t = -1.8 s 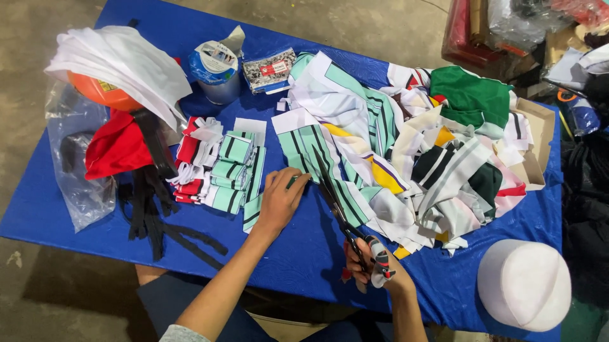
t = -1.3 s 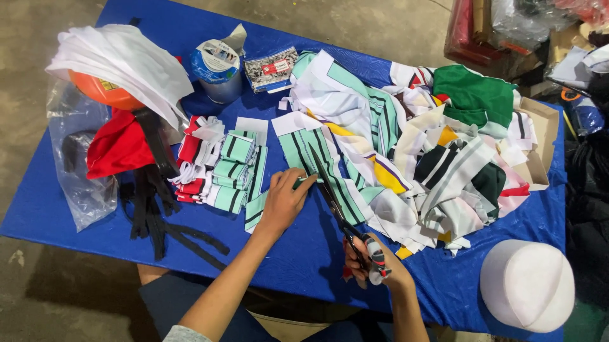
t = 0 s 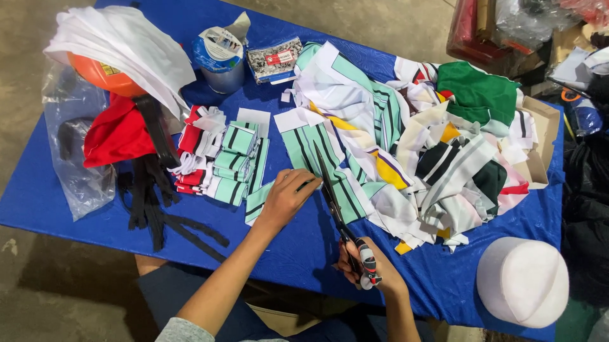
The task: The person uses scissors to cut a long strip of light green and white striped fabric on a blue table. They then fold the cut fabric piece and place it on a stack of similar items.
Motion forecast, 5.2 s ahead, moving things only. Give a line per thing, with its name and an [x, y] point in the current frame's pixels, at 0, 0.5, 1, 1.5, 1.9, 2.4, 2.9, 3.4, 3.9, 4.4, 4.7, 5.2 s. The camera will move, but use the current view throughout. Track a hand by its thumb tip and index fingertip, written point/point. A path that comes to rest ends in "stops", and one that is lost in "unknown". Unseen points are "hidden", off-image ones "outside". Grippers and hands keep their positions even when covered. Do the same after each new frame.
large black scissors with cloth-wrapped handles: [340, 220] [338, 221] [335, 220] [335, 217] [333, 216] [332, 214] [334, 211] stops
right hand: [345, 243]/[347, 265] [344, 242]/[349, 264] [340, 242]/[352, 263] [343, 237]/[349, 260] [332, 246]/[350, 261] [340, 231]/[347, 253] [346, 229]/[348, 245] [338, 262]/[330, 238] [335, 226]/[347, 250] [331, 229]/[338, 247] [326, 235]/[340, 257] [333, 229]/[339, 259]

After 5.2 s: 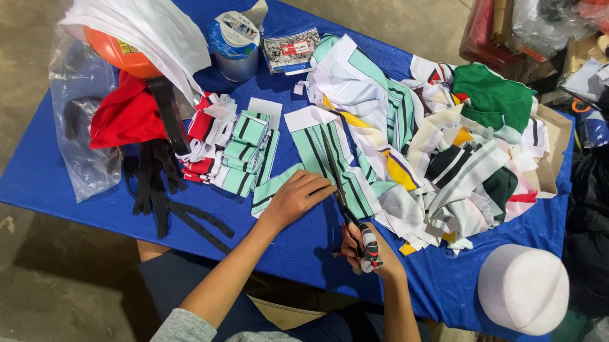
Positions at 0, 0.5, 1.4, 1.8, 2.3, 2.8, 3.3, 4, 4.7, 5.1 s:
large black scissors with cloth-wrapped handles: [344, 205] [344, 206] [410, 258] [414, 151] [423, 150] [423, 150] [423, 150] [423, 150] [422, 157] [420, 164]
narrow mint-green strip with black stripe: [307, 168] [306, 168] [312, 161] [313, 160] [312, 147] [318, 117] [299, 125] [299, 107] [294, 109] [294, 109]
wide mint-green striped fabric with white edge: [351, 180] [351, 180] [351, 180] [351, 180] [346, 159] [371, 144] [343, 152] [341, 153] [341, 161] [341, 161]
left hand: [327, 186]/[332, 187] [328, 187]/[332, 188] [318, 158]/[315, 141] [319, 128]/[310, 103] [323, 189]/[318, 162] [313, 117]/[318, 107] [292, 176]/[298, 154] [320, 152]/[322, 125] [322, 156]/[317, 124] [317, 157]/[310, 124]
right hand: [340, 226]/[345, 257] [347, 223]/[350, 251] [405, 287]/[418, 296] [399, 186]/[415, 183] [345, 193]/[366, 167] [384, 152]/[388, 147] [374, 191]/[394, 173] [317, 194]/[336, 164] [409, 177]/[407, 170] [392, 200]/[413, 187]

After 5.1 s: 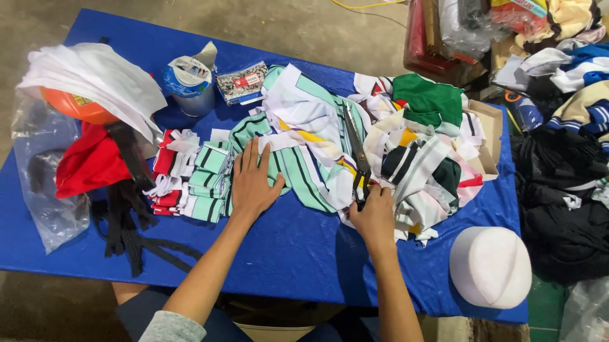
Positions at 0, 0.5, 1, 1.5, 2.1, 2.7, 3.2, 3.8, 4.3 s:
large black scissors with cloth-wrapped handles: [362, 164] [374, 163] [361, 174] [314, 235] [304, 234] [294, 214] [291, 216] [287, 216] [286, 216]
left hand: [279, 174]/[269, 145] [285, 172]/[274, 143] [285, 172]/[276, 145] [287, 185]/[285, 185] [287, 184]/[287, 184] [283, 180]/[282, 170] [289, 194]/[283, 179] [284, 189]/[284, 190] [284, 190]/[284, 191]
right hand: [355, 203]/[371, 188] [376, 190]/[384, 186] [373, 196]/[356, 208] [333, 269]/[332, 283] [308, 258]/[318, 278] [306, 241]/[310, 260] [301, 241]/[309, 262] stops

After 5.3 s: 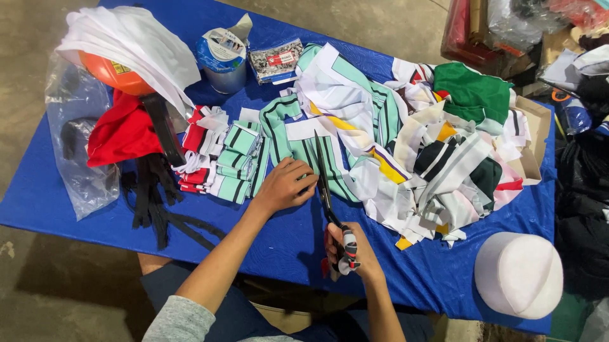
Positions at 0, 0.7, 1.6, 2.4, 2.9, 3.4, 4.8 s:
large black scissors with cloth-wrapped handles: [326, 202] [325, 200] [327, 194] [326, 194] [326, 190] [325, 188] [326, 180]
right hand: [322, 223]/[323, 244] [321, 234]/[323, 247] [321, 230]/[323, 244] [324, 221]/[327, 240] [324, 222]/[326, 237] [323, 210]/[330, 233] [331, 199]/[328, 218]

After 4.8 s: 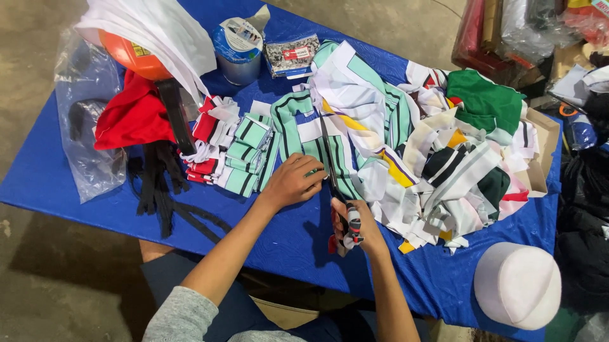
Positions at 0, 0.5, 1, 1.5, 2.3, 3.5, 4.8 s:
large black scissors with cloth-wrapped handles: [334, 180] [332, 175] [332, 171] [331, 171] [330, 170] [416, 171] [416, 171]
narrow mint-green strip with black stripe: [285, 115] [284, 115] [283, 114] [284, 114] [285, 115] [295, 131] [328, 215]
left hand: [319, 174]/[324, 176] [319, 174]/[323, 177] [321, 176]/[323, 179] [314, 161]/[317, 153] [314, 164]/[314, 157] [323, 154]/[318, 156] [324, 223]/[324, 221]
right hand: [337, 199]/[332, 218] [332, 194]/[333, 215] [328, 193]/[334, 213] [325, 191]/[332, 213] [324, 190]/[332, 210] [353, 197]/[375, 173] [343, 220]/[332, 232]

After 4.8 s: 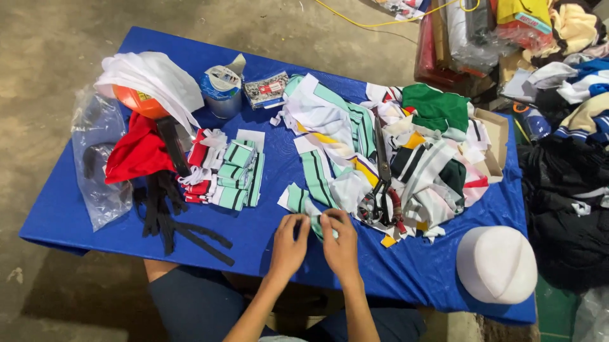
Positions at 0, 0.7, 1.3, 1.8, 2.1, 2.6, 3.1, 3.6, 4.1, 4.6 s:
narrow mint-green strip with black stripe: [310, 213] [304, 227] [302, 224] [315, 230] [323, 201] [322, 194] [308, 238] [310, 204] [322, 212] [320, 218]
left hand: [307, 220]/[308, 220] [312, 186]/[290, 174] [307, 226]/[306, 221] [318, 239]/[314, 225] [322, 217]/[315, 178] [317, 211]/[320, 205] [307, 249]/[315, 248] [302, 193]/[316, 184] [324, 207]/[330, 201] [317, 209]/[326, 208]
right hand: [323, 215]/[316, 228] [316, 229]/[315, 251] [304, 250]/[305, 262] [323, 238]/[322, 221] [329, 212]/[334, 176] [339, 214]/[336, 210] [324, 254]/[322, 252] [311, 234]/[310, 235] [320, 228]/[329, 208] [325, 230]/[325, 219]

